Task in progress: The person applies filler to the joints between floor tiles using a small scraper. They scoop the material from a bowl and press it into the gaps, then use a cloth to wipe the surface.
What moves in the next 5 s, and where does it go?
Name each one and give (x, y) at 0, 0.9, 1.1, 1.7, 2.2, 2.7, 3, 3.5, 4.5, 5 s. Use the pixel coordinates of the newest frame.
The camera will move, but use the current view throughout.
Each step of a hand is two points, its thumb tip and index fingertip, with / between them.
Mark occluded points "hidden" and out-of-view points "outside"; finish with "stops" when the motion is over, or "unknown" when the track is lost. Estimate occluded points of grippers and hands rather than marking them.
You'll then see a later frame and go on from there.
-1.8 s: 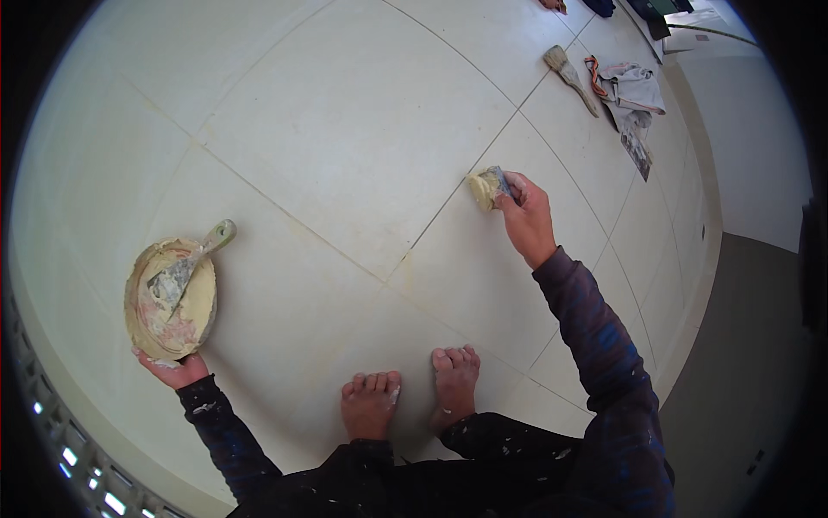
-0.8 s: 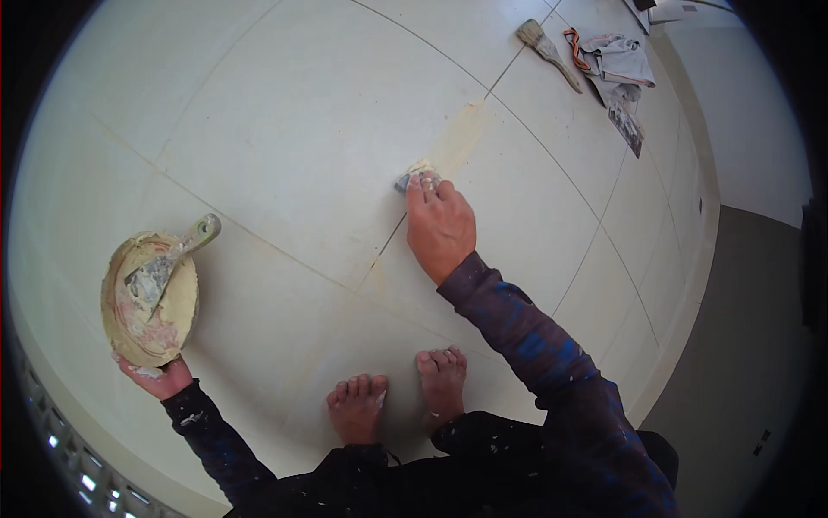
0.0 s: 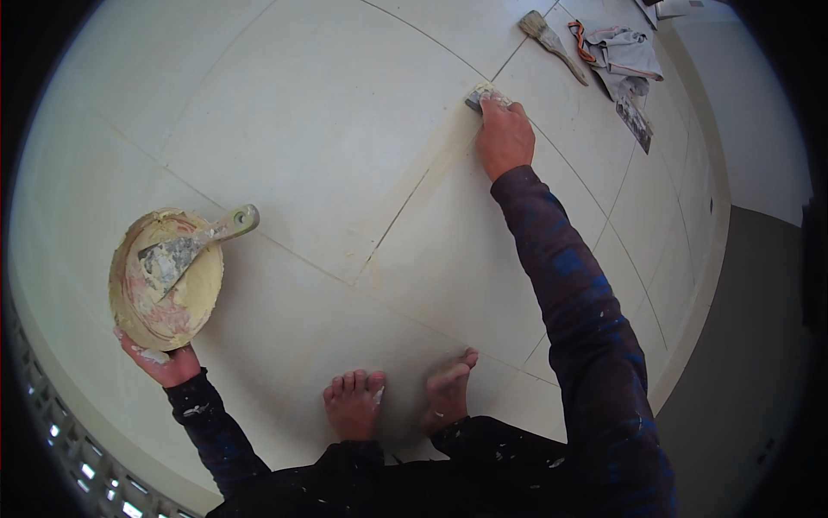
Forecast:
round bowl of cream filler with a putty knife: (166, 281) (261, 239) (257, 244) (247, 269) (256, 260) (250, 259) (246, 266) (234, 279) (230, 284) (230, 284)
small filler-coated scraper: (483, 98) (631, 158) (591, 225) (582, 212) (559, 226) (524, 266) (505, 327) (459, 367) (501, 369) (498, 385)
left hand: (120, 328)/(129, 298) (275, 295)/(271, 247) (253, 310)/(254, 257) (216, 343)/(223, 290) (241, 321)/(242, 276) (207, 356)/(218, 301) (204, 377)/(210, 322) (193, 367)/(202, 315) (202, 403)/(181, 385) (468, 405)/(473, 398)
right hand: (488, 118)/(486, 106) (635, 172)/(632, 166) (605, 230)/(600, 221) (593, 225)/(589, 208) (568, 244)/(568, 225) (528, 285)/(531, 267) (512, 335)/(510, 320) (478, 372)/(475, 354) (519, 378)/(499, 353) (517, 395)/(497, 371)

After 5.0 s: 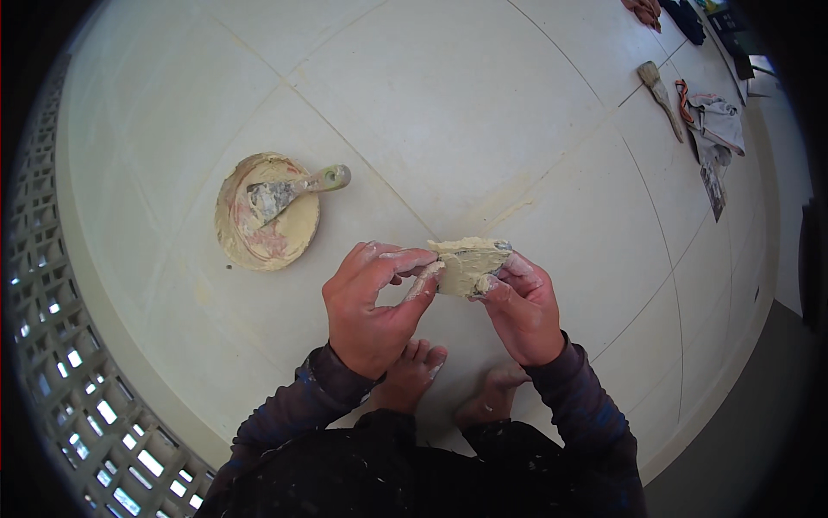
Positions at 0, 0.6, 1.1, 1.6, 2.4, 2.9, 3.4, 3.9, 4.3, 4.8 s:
round bowl of cream filler with a putty knife: (267, 212) (267, 212) (267, 212) (267, 212) (284, 200) (283, 170) (243, 60) outside outside outside
small filler-coated scraper: (468, 265) (486, 246) (507, 218) (578, 184) (499, 224) (461, 138) hidden outside outside outside
left hand: (427, 273)/(428, 256) (424, 254)/(416, 247) (242, 245)/(250, 251) (228, 259)/(227, 256) (264, 242)/(271, 228) (251, 163)/(267, 146) (133, 1)/(168, 15) unknown
right hand: (489, 280)/(470, 252) (503, 264)/(499, 243) (510, 239)/(507, 227) (587, 204)/(587, 188) (515, 244)/(510, 225) (485, 152)/(475, 136) unknown

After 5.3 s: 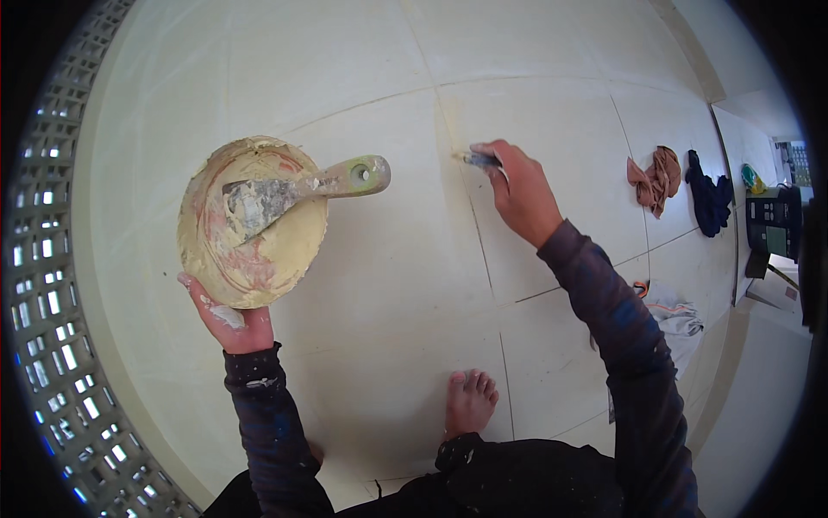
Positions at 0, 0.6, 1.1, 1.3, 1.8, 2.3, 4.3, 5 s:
round bowl of cream filler with a putty knife: (252, 223) (241, 219) (247, 220) (251, 223) (249, 221) (245, 231) (542, 237) (594, 151)
small filler-coated scraper: (476, 158) (436, 277) (454, 195) (454, 268) (424, 110) (462, 333) (701, 317) (720, 301)
light grey cloth with orange trim: (673, 321) (673, 321) (673, 321) (673, 321) (673, 321) (673, 321) (705, 349) (701, 309)
wooden-handled paintbrush: (595, 281) (595, 281) (595, 281) (595, 281) (595, 281) (595, 281) hidden (698, 296)
left hand: (190, 279)/(201, 245) (169, 266)/(186, 240) (186, 274)/(202, 247) (192, 275)/(208, 248) (184, 270)/(205, 242) (180, 289)/(196, 260) (618, 413)/(559, 288) (631, 180)/(604, 164)
right hand: (494, 168)/(482, 151) (461, 292)/(443, 276) (468, 214)/(457, 195) (465, 286)/(454, 273) (447, 115)/(431, 103) (485, 349)/(468, 331) (701, 324)/(705, 309) (716, 311)/(719, 298)

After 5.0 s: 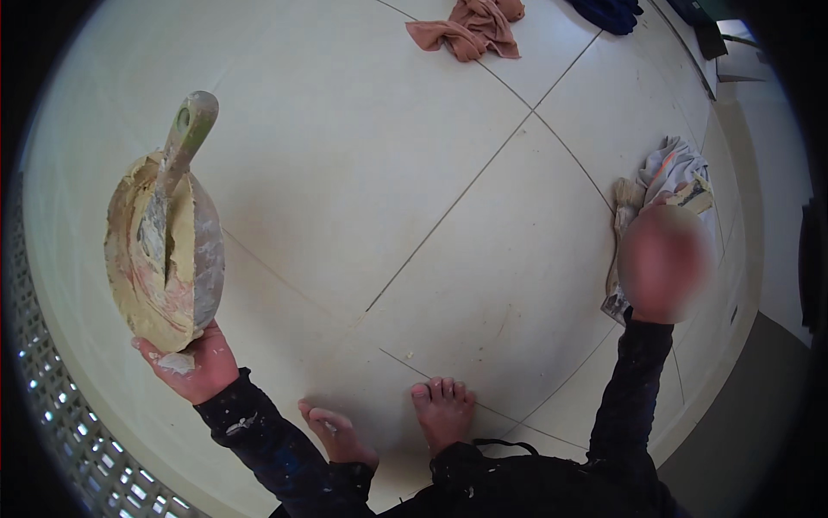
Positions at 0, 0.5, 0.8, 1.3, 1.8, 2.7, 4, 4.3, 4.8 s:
round bowl of cream filler with a putty knife: (163, 253) (205, 254) (202, 262) (197, 256) (195, 246) (267, 174) (274, 157) stops
small filler-coated scraper: (692, 197) (641, 307) outside (626, 8) (672, 202) (548, 254) (250, 227) (218, 209) (138, 301)
pinkish-brown cloth: (471, 27) (471, 27) (471, 27) outside (739, 65) (739, 65) (542, 191) (535, 212) (637, 115)
light grey cloth with orange trim: (670, 181) (693, 213) stops
left hand: (133, 336)/(144, 302) (117, 399)/(136, 333) (84, 419)/(97, 346) (98, 351)/(120, 301) (112, 384)/(132, 325) (201, 261)/(218, 234) (260, 272)/(271, 250) (225, 256)/(238, 241) (144, 335)/(153, 312)
right hand: (689, 230)/(687, 187) (663, 317)/(643, 278) outside (630, 15)/outside (692, 222)/(673, 184) (577, 277)/(553, 242) (471, 265)/(479, 253) (488, 262)/(497, 252) (663, 96)/(661, 97)

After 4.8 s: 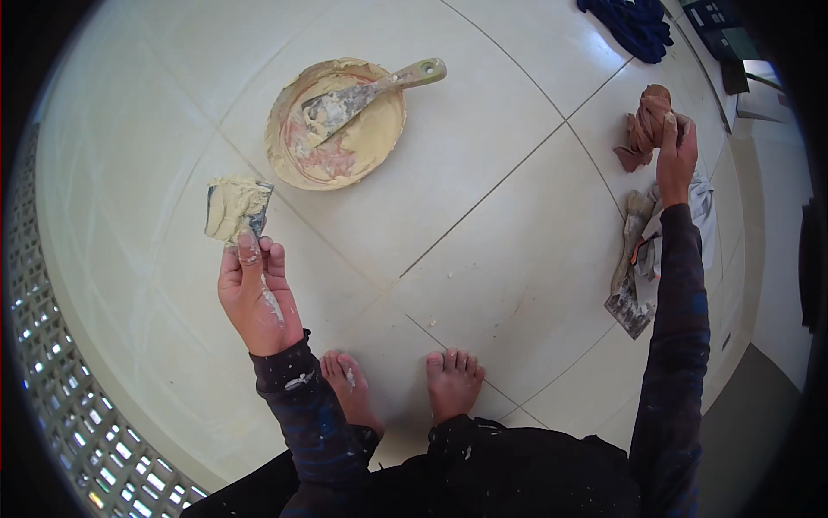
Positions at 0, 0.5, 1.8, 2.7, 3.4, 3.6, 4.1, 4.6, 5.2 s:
small filler-coated scraper: (238, 211) (249, 203) outside (686, 298) (593, 174) (458, 348) (521, 227) (487, 380) (523, 428)
pinkish-brown cloth: (647, 127) (477, 249) (628, 24) (657, 232) stops
left hand: (241, 242)/(248, 225) (251, 234)/(261, 228) outside (653, 365)/(616, 322) (195, 296)/(198, 255) (221, 317)/(216, 274) (265, 221)/(272, 204) (391, 395)/(379, 372) (448, 453)/(439, 436)
right hand: (666, 115)/(665, 115) (432, 270)/(436, 266) (581, 51)/(588, 45) (690, 320)/(679, 297) (587, 208)/(588, 198) (463, 381)/(469, 368) (526, 254)/(532, 231) (513, 390)/(489, 367) (533, 444)/(528, 413)

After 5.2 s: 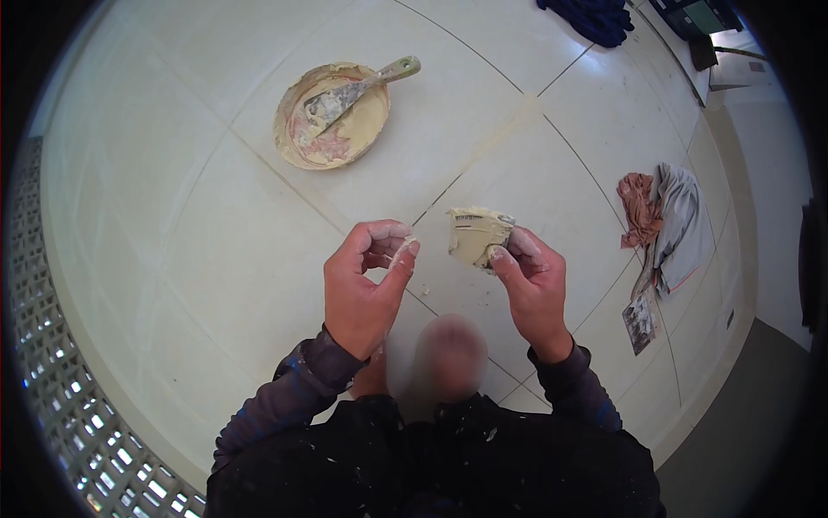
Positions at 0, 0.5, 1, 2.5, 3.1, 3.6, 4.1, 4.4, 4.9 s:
small filler-coated scraper: (480, 238) (434, 187) (496, 124) (559, 119) (571, 114) (585, 118) (590, 100) (539, 67) (384, 213)
left hand: (414, 250)/(406, 233) (341, 222)/(337, 210) (313, 239)/(311, 226) (511, 98)/(510, 95) (509, 96)/(511, 91) (522, 95)/(520, 90) unknown
right hand: (493, 254)/(482, 225) (440, 206)/(440, 184) (506, 140)/(508, 130) (565, 124)/(564, 119) (578, 121)/(576, 115) (592, 125)/(591, 119) (595, 104)/(596, 97) (539, 82)/(541, 70) (394, 224)/(389, 198)

